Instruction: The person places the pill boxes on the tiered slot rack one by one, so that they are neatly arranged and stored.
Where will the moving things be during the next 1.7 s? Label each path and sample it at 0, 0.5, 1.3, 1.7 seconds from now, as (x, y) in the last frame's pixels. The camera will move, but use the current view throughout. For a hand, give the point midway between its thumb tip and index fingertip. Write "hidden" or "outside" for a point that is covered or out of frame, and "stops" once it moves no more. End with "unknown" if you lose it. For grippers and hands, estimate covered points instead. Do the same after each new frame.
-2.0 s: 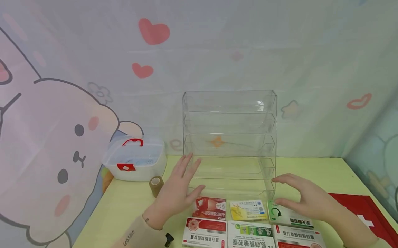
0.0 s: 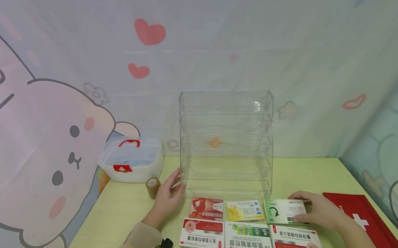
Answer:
small white pill box with green circular arrow: (287, 211) (284, 208) (269, 160) (254, 123)
right hand: (282, 204) (283, 196) (274, 157) (261, 124)

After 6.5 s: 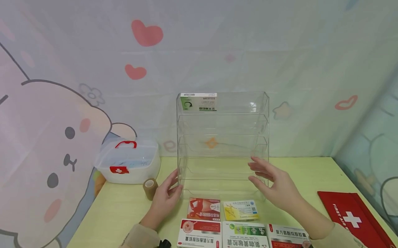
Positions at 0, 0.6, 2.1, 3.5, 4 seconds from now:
white and red pill box: (290, 238) (290, 238) (292, 236) (283, 188) (270, 155)
right hand: (245, 165) (259, 199) (286, 227) (286, 181) (276, 150)

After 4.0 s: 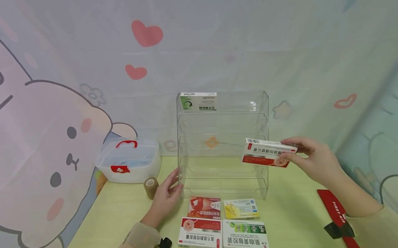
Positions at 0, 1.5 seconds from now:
white and red pill box: (269, 153) (243, 86)
right hand: (275, 148) (250, 86)

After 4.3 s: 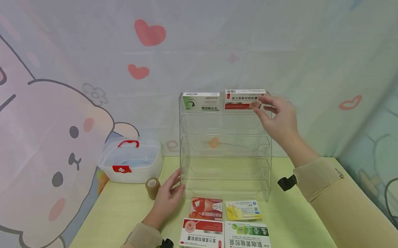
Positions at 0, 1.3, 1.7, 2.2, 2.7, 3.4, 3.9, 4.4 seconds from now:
right hand: (251, 106) (243, 188) (245, 197) (245, 204) (247, 204) (247, 205) (248, 202) (250, 200)

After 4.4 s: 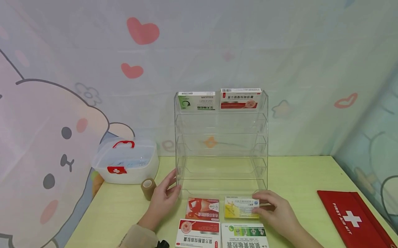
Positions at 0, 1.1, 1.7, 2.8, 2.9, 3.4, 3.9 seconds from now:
yellow and white pill box: (242, 207) (236, 170) (220, 136) (209, 119) (208, 120) (205, 120) (202, 124)
right hand: (247, 200) (243, 166) (228, 135) (216, 119) (215, 119) (212, 119) (209, 122)

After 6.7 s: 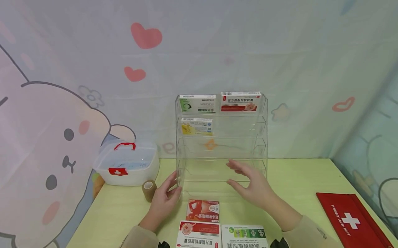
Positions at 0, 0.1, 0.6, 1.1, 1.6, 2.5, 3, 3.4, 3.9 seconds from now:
large white pill box with green band: (244, 238) (244, 238) (244, 238) (244, 238) (244, 238) (245, 237) (247, 232) (245, 229) (245, 221)
right hand: (225, 168) (228, 171) (233, 193) (240, 212) (246, 222) (248, 226) (250, 219) (250, 213) (251, 206)

